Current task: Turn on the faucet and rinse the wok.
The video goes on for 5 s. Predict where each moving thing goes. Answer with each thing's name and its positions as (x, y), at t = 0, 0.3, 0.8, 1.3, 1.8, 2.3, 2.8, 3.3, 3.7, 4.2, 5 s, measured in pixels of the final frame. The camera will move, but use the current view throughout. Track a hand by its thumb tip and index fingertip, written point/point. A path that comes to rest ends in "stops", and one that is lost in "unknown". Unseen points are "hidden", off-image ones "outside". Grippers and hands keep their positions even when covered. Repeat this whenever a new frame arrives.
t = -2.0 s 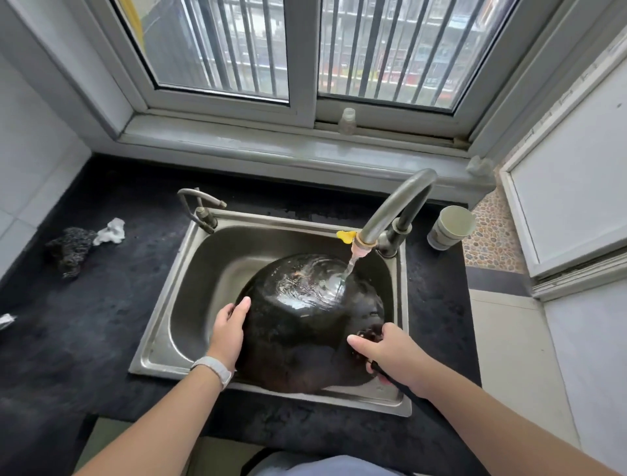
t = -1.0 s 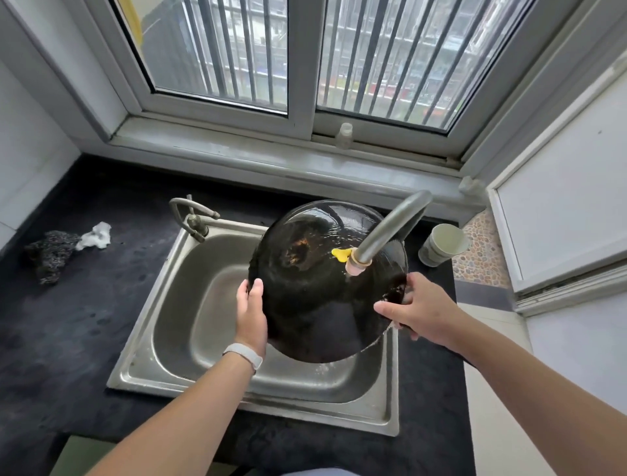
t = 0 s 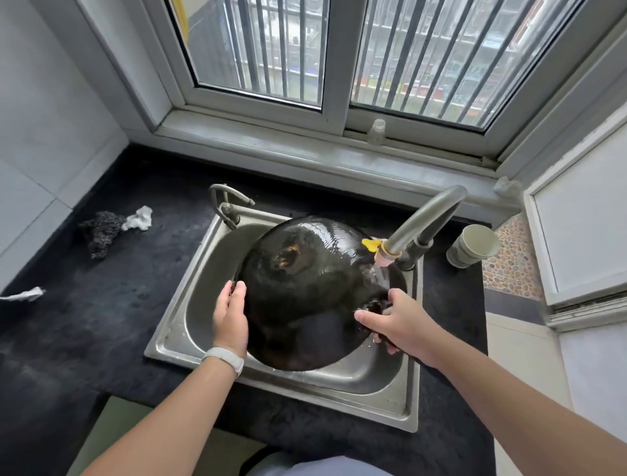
dark wok with black handle: (313, 292) (287, 305) (279, 312) (294, 314) (301, 315) (289, 310) (291, 291) (288, 314) (315, 324) (331, 335) (357, 343)
left hand: (238, 285)/(233, 279) (218, 289)/(214, 284) (195, 295)/(209, 270) (224, 295)/(235, 273) (240, 259)/(244, 256) (237, 247)/(236, 246) (220, 287)/(222, 290) (211, 298)/(214, 308) (240, 301)/(246, 311) (255, 308)/(263, 315) (317, 285)/(316, 270)
right hand: (353, 313)/(373, 308) (335, 322)/(346, 331) (342, 332)/(354, 375) (358, 343)/(359, 376) (369, 334)/(371, 386) (353, 346)/(358, 362) (355, 344)/(366, 367) (348, 363)/(354, 383) (373, 375)/(383, 401) (390, 391)/(408, 424) (418, 404)/(435, 437)

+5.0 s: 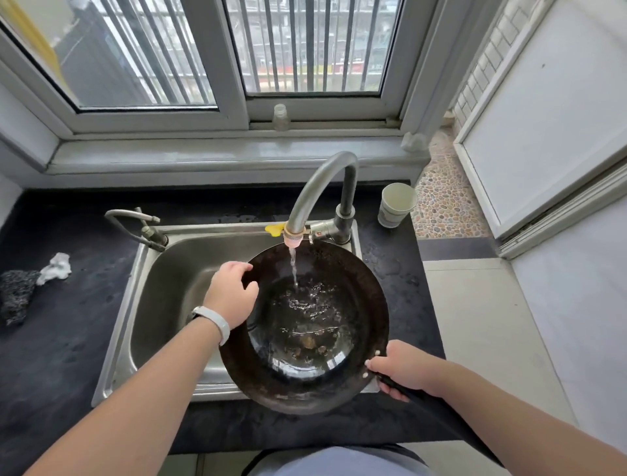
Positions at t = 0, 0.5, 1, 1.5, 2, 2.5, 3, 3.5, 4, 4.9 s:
dark wok with black handle: (304, 326) (307, 324) (306, 327) (300, 327) (264, 322) (251, 264) (259, 251) (261, 266) (259, 275) (227, 329)
left hand: (253, 283)/(251, 268) (317, 250)/(314, 236) (332, 258)/(320, 233) (257, 283)/(259, 267) (186, 321)/(187, 300) (177, 287)/(175, 266) (197, 277)/(190, 259) (199, 295)/(193, 275) (193, 302)/(192, 276) (158, 368)/(157, 339)
right hand: (371, 364)/(388, 389) (374, 363)/(390, 386) (375, 366)/(391, 388) (368, 362)/(385, 385) (331, 353)/(344, 374) (316, 296)/(327, 312) (328, 278)/(334, 279) (332, 286)/(343, 287) (326, 300)/(333, 306) (296, 365)/(309, 390)

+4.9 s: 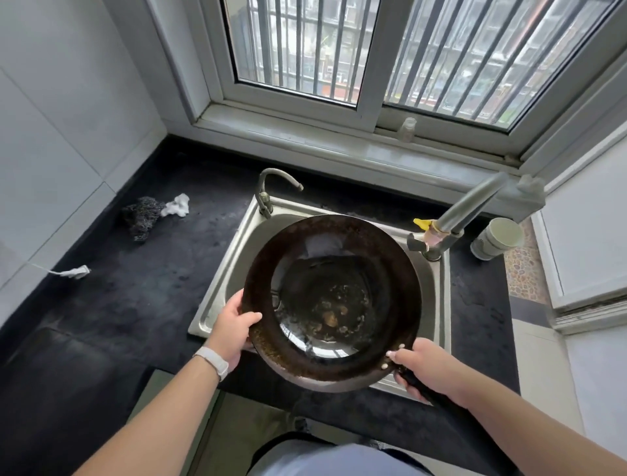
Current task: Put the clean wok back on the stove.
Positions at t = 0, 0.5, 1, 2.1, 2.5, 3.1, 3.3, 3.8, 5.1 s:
dark wok with black handle: (331, 302) (326, 319) (335, 353) hidden hidden hidden hidden hidden hidden
left hand: (258, 317)/(263, 291) (262, 381)/(257, 346) (279, 462)/(270, 428) unknown
right hand: (390, 355)/(404, 381) (396, 371)/(417, 393) (425, 381)/(439, 386) outside unknown

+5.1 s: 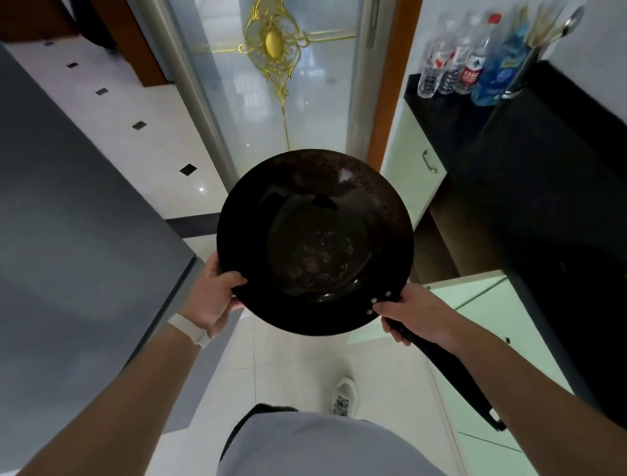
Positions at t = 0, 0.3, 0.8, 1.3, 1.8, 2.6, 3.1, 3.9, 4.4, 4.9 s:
dark wok with black handle: (315, 242) (339, 184) (340, 117) (407, 107) (498, 109) (578, 145) (592, 148) (590, 149) (587, 149) (582, 148)
left hand: (243, 282)/(241, 243) (274, 213)/(279, 180) (289, 131)/(300, 112) (359, 110)/(377, 90) (447, 100)/(469, 80) (523, 126)/(546, 118) (539, 129)/(562, 123) (554, 124)/(561, 124) (557, 117)/(576, 114) (540, 121)/(556, 115)
right hand: (378, 306)/(386, 322) (387, 245)/(391, 254) (359, 164)/(358, 171) (407, 156)/(399, 161) (489, 164)/(485, 164) (562, 188)/(554, 197) (575, 189)/(570, 194) (602, 187)/(624, 206) (605, 189)/outside (626, 190)/outside

